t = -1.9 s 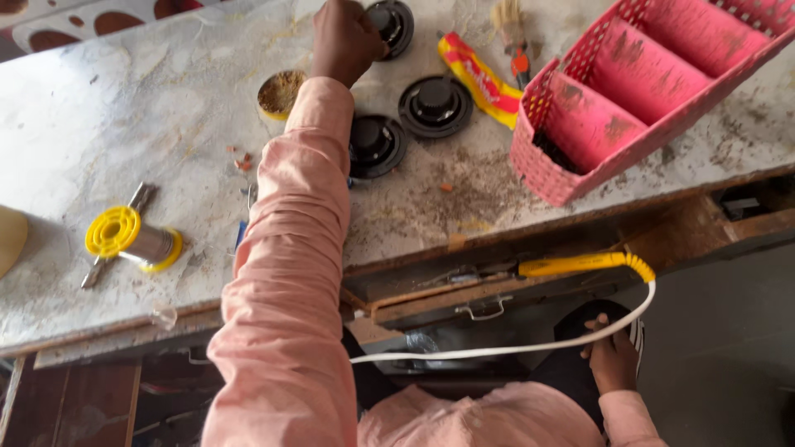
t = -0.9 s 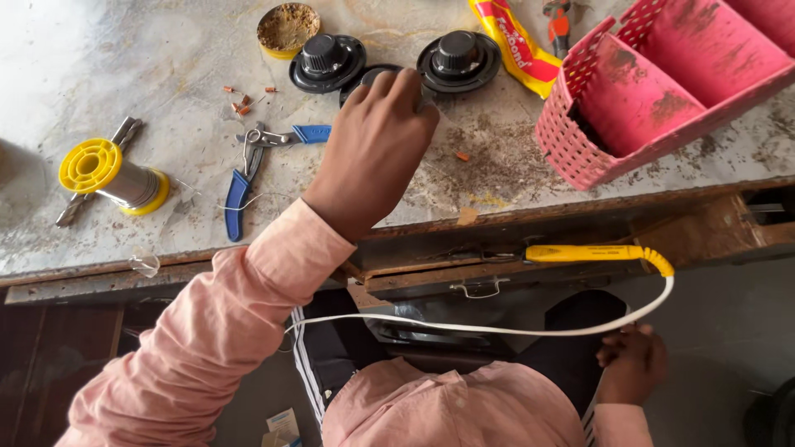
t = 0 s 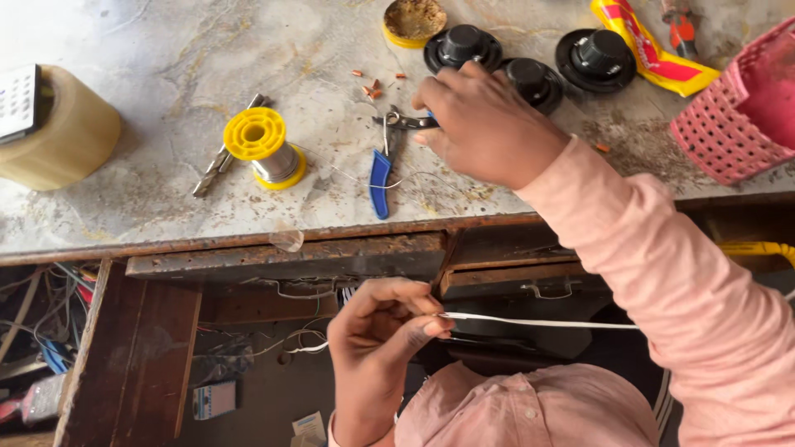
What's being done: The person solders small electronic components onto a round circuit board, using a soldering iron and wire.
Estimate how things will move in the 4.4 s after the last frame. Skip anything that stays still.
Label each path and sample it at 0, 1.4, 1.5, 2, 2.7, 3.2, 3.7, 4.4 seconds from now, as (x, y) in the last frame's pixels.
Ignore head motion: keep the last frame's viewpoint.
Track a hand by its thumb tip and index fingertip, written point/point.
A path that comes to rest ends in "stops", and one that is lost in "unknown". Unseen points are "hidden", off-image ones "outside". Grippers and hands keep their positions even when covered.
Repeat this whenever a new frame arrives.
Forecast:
blue-handled wire cutter: (391, 143) (435, 82) (424, 83) (428, 98) (419, 93) (416, 87) (434, 55) (430, 100)
small orange capacitor: (439, 320) (388, 91) (388, 86) (388, 86) (408, 95) (407, 86) (397, 81) (388, 89)
left hand: (435, 317)/(424, 287) (378, 104)/(369, 77) (379, 105)/(371, 79) (382, 109)/(376, 85) (402, 109)/(399, 89) (397, 106)/(393, 84) (391, 98)/(385, 77) (378, 87)/(359, 97)
right hand: (420, 129)/(427, 99) (450, 102)/(437, 70) (453, 107)/(426, 66) (453, 118)/(426, 75) (452, 123)/(431, 83) (452, 109)/(446, 96) (406, 88)/(408, 80) (411, 114)/(411, 109)

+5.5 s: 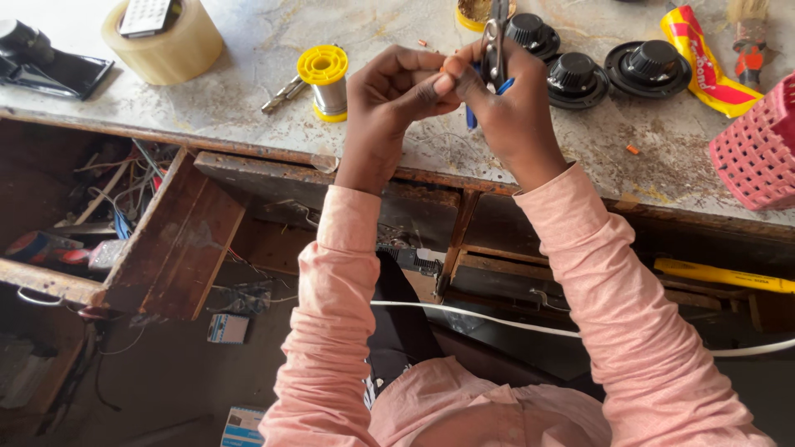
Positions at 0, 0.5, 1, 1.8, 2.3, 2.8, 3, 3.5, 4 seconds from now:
round black tweeter speaker: (574, 79) (574, 79) (574, 79) (574, 79) (574, 79) (574, 79) (544, 80) (542, 111) (538, 127)
blue-handled wire cutter: (492, 60) outside outside (614, 13) stops
round yellow flux tin: (477, 14) (477, 14) (476, 7) (453, 66) (430, 78) (449, 97) stops
small orange capacitor: (448, 70) (430, 57) (427, 62) (424, 62) (411, 61) hidden hidden hidden (550, 156)
left hand: (440, 82)/(439, 63) (422, 56)/(415, 55) (424, 68)/(426, 50) (411, 63)/(414, 55) (403, 59)/(401, 61) (395, 61)/(391, 65) (384, 66)/(380, 70) (474, 138)/(477, 131) (545, 161)/(543, 153)
right hand: (442, 64)/(453, 69) outside (470, 28)/outside (433, 108)/(470, 30) (419, 118)/(441, 46) (434, 107)/(484, 51) (547, 61)/(557, 34) (553, 121)/(571, 62) (588, 125)/(609, 77)

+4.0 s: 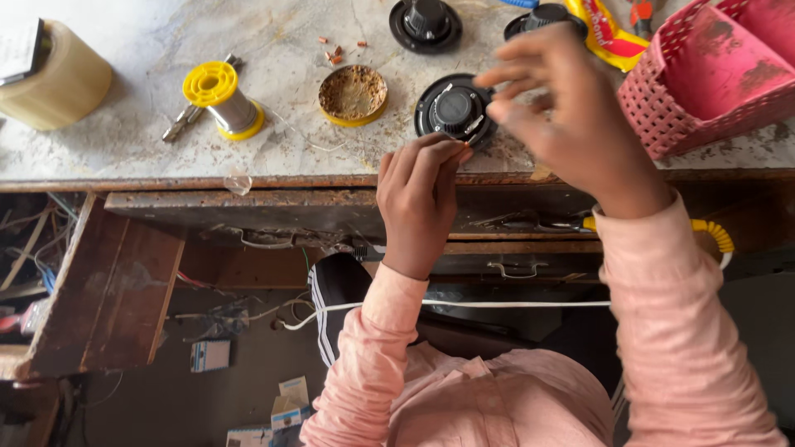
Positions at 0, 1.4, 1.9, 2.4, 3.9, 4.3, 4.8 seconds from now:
yellow soldering iron: (589, 223) (589, 223) (589, 223) (589, 223) (672, 184) (664, 184) (662, 184)
yellow spool of solder wire: (224, 99) (232, 104) (263, 103) (282, 91) stops
right hand: (496, 111)/(506, 59) (386, 95)/(383, 82) (475, 141)/(479, 129) (542, 164)/(552, 159) (755, 182)/(714, 177) (743, 178)/(703, 178) (739, 174)/(706, 174)

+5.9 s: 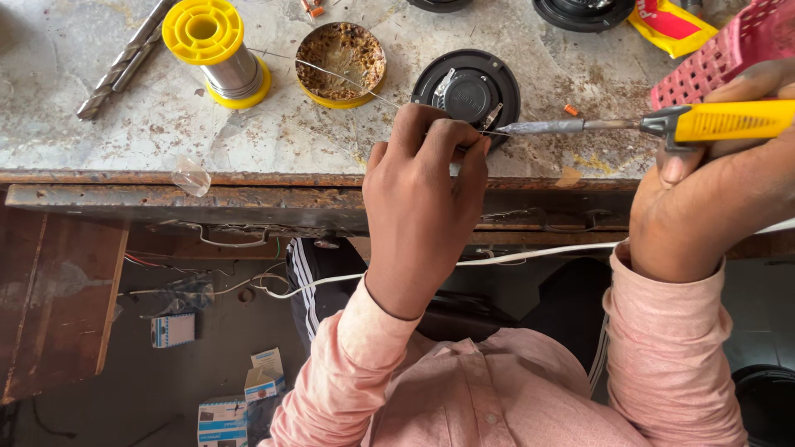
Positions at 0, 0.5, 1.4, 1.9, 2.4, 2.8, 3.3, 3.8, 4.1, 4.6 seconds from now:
yellow soldering iron: (702, 122) (675, 118) (687, 108) (715, 131) outside outside (752, 208) (733, 187) (739, 186) (751, 183)
right hand: outside/(711, 138) (782, 95)/(712, 118) (773, 35)/(701, 95) outside/(777, 86) outside outside outside outside/(775, 179) outside/(779, 175) outside/(789, 172)

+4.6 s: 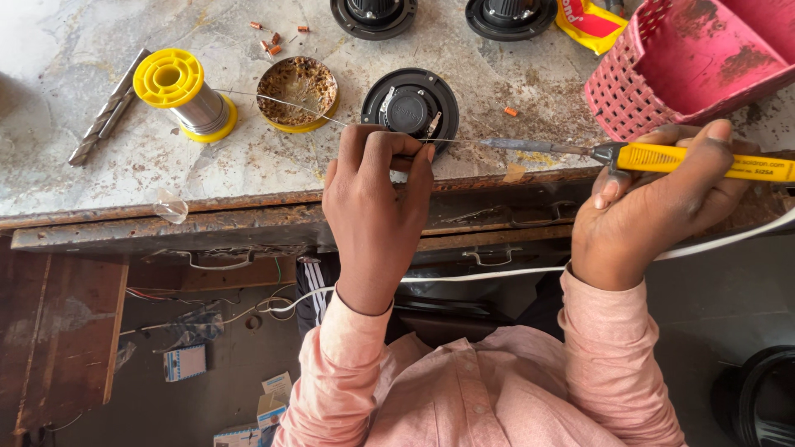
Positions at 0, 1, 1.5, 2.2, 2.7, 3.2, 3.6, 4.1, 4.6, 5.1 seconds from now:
round black tweeter speaker: (410, 112) (410, 112) (404, 115) (439, 28) (444, 41) stops
round black tweeter speaker: (373, 10) (373, 10) (373, 10) (373, 10) outside outside (452, 116) (472, 111) stops
yellow soldering iron: (646, 158) (668, 165) (681, 170) (755, 202) (757, 207) (741, 212) (740, 223) (787, 247) (759, 236) (747, 239)
small orange capacitor: (427, 147) (423, 149) (417, 146) (444, 84) (462, 42) stops
left hand: (429, 153)/(413, 154) (429, 156)/(399, 150) (420, 148)/(385, 136) (421, 38)/(399, 19) outside (330, 3)/outside (393, 100)/(443, 85) (502, 89)/(504, 98) unknown
right hand: (724, 137)/(691, 146) (748, 141)/(715, 149) (767, 157)/(741, 161) outside/(788, 211) outside/(763, 216) (786, 231)/(738, 237) (788, 239)/(736, 252) outside/(776, 266) outside/(760, 283) outside/(744, 285)

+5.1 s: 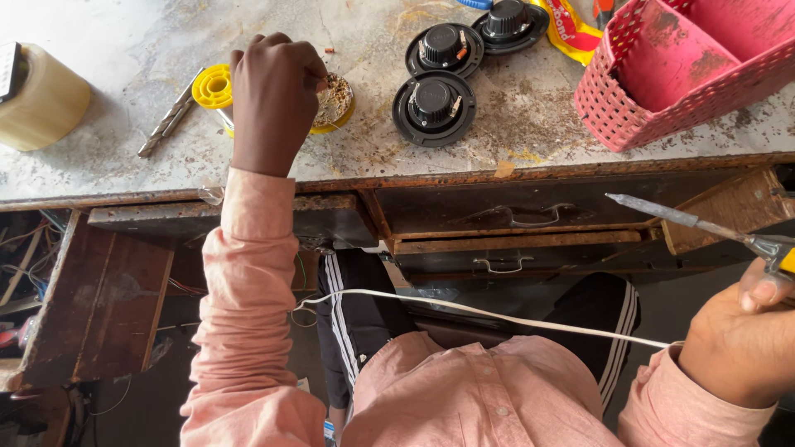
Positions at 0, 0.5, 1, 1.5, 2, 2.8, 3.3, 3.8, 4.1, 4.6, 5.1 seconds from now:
yellow soldering iron: (773, 252) (775, 249) (770, 256) (756, 254) (753, 255) (754, 249) (743, 238) (630, 173) (612, 159) (595, 152) (570, 160)
small orange capacitor: (325, 81) (336, 82) (426, 123) (458, 126) (463, 126) (449, 142) (445, 138) (449, 145) stops
left hand: (316, 73)/(319, 72) (334, 75)/(334, 69) (418, 123)/(423, 112) (431, 154)/(450, 119) (443, 159)/(453, 123) (434, 166)/(443, 141) (435, 154)/(440, 141) (437, 169)/(444, 146) stops
right hand: outside/(769, 302) outside/(766, 303) outside/(763, 295) outside/(750, 287) outside/(752, 278) outside/(745, 298) outside/(732, 286) (708, 177)/(658, 185) (686, 157)/(642, 166) (664, 149)/(617, 166) (637, 151)/(604, 172)

